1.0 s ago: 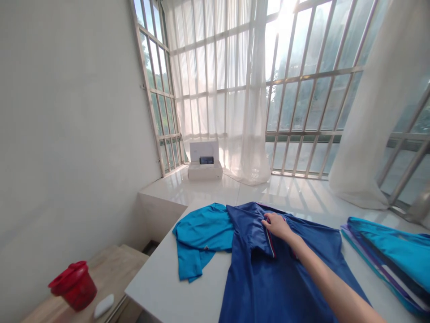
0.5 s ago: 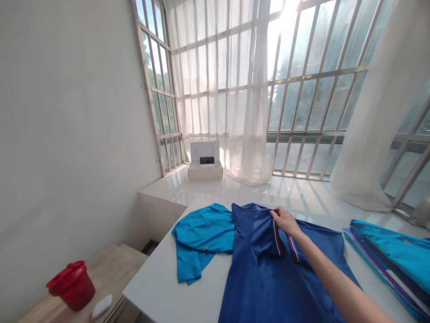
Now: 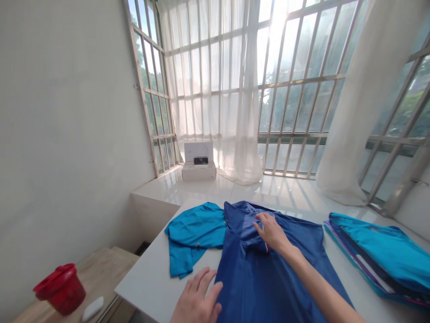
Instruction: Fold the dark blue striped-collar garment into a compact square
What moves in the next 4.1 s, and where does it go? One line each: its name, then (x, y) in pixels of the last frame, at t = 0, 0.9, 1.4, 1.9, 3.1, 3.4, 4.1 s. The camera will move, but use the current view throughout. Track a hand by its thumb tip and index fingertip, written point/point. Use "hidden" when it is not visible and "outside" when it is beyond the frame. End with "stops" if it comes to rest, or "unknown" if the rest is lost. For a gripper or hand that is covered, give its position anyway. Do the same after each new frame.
dark blue polo shirt with striped collar: (275, 267) (276, 255) (275, 254) (274, 249) stops
left hand: (220, 291)/(228, 277) (233, 210)/(231, 208) (232, 205)/(231, 205) (237, 211)/(235, 207) (237, 211)/(235, 209) (237, 210)/(235, 209) (234, 204)/(234, 206)
right hand: (254, 224)/(253, 219) (244, 243)/(248, 228) (250, 238)/(253, 227) (259, 237)/(261, 229) (259, 238)/(256, 230) (259, 238)/(254, 231) (262, 231)/(257, 224)

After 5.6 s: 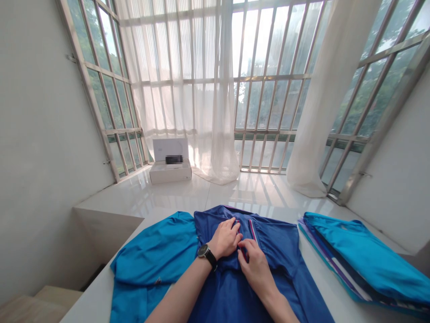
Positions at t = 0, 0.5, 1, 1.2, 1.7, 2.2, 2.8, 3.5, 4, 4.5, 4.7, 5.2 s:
dark blue polo shirt with striped collar: (253, 266) (253, 265) (253, 266) (253, 267) (253, 279) (259, 313) (258, 287) (258, 273) (257, 274) (257, 274) (257, 276) (261, 304)
left hand: (242, 236)/(241, 224) (242, 236)/(241, 224) (241, 236)/(240, 224) (240, 234)/(238, 222) (239, 235)/(237, 221) (252, 269)/(246, 247) (239, 234)/(234, 226) (231, 214)/(228, 216) (231, 222)/(230, 217) (229, 221)/(228, 214) (229, 219)/(228, 210) (248, 275)/(244, 259)
right hand: (240, 249)/(236, 248) (240, 250)/(236, 249) (240, 250)/(235, 249) (240, 249)/(236, 249) (261, 243)/(261, 233) (266, 274)/(274, 256) (275, 228)/(278, 225) (267, 223)/(266, 222) (269, 234)/(270, 230) (269, 231)/(267, 225) (269, 229)/(267, 220) (266, 265)/(264, 250)

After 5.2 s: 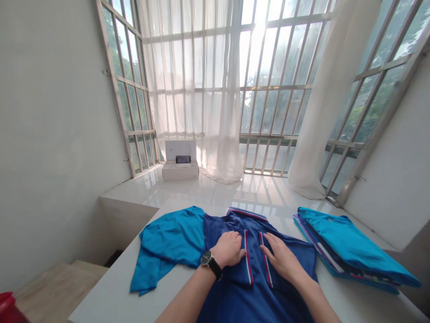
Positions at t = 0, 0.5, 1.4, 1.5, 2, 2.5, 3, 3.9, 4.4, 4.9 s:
dark blue polo shirt with striped collar: (257, 273) (257, 271) (256, 264) (257, 264) (257, 264) (257, 264) (256, 267) stops
left hand: (247, 250)/(244, 240) (247, 245)/(245, 235) (243, 230)/(242, 227) (242, 228)/(242, 225) (251, 241)/(244, 237) (245, 240)/(243, 237) stops
right hand: (262, 245)/(262, 235) (258, 251)/(261, 237) (258, 250)/(261, 237) (260, 248)/(261, 236) (259, 249)/(261, 252) (263, 249)/(263, 250) (262, 249)/(262, 250) (266, 247)/(268, 253) (263, 242)/(266, 252) (261, 245)/(263, 254)

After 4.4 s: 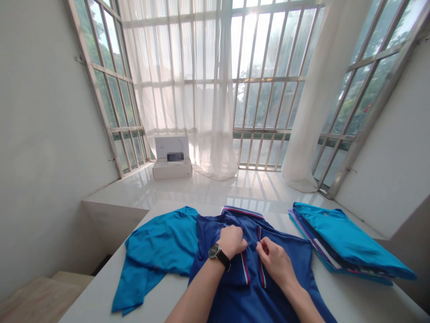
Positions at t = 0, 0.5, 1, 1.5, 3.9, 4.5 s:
left hand: (243, 240)/(240, 238) (242, 238)/(240, 238) (255, 238)/(255, 234) (266, 252)/(259, 232) unknown
right hand: (259, 242)/(262, 252) (257, 245)/(260, 255) (263, 252)/(260, 254) (265, 251)/(269, 235) unknown

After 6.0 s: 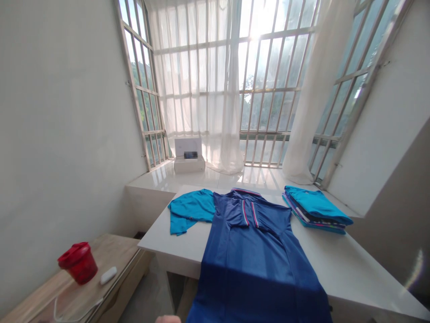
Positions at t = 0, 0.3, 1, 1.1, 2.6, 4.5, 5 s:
dark blue polo shirt with striped collar: hidden hidden (256, 242) (256, 239) (251, 231) hidden hidden

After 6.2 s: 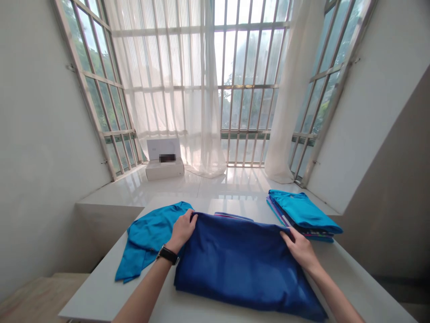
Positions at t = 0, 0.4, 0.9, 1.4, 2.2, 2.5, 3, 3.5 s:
dark blue polo shirt with striped collar: (243, 262) (240, 262) (238, 257) (239, 253) (238, 246) (238, 242) (238, 241) (243, 240)
loose turquoise shirt: (151, 235) (151, 235) (151, 235) (151, 235) (153, 244) (158, 251) (155, 253) (155, 253)
left hand: (195, 216)/(196, 216) (201, 221)/(202, 214) (222, 269)/(219, 242) (187, 250)/(185, 235) (149, 253)/(161, 252) (147, 255)/(154, 260) (210, 276)/(220, 268) (220, 253)/(226, 254)
right hand: (282, 232)/(281, 235) (274, 239)/(274, 227) (255, 257)/(258, 238) (233, 255)/(239, 238) (242, 265)/(233, 243) (229, 277)/(231, 251) (244, 279)/(239, 251) (230, 275)/(228, 254)

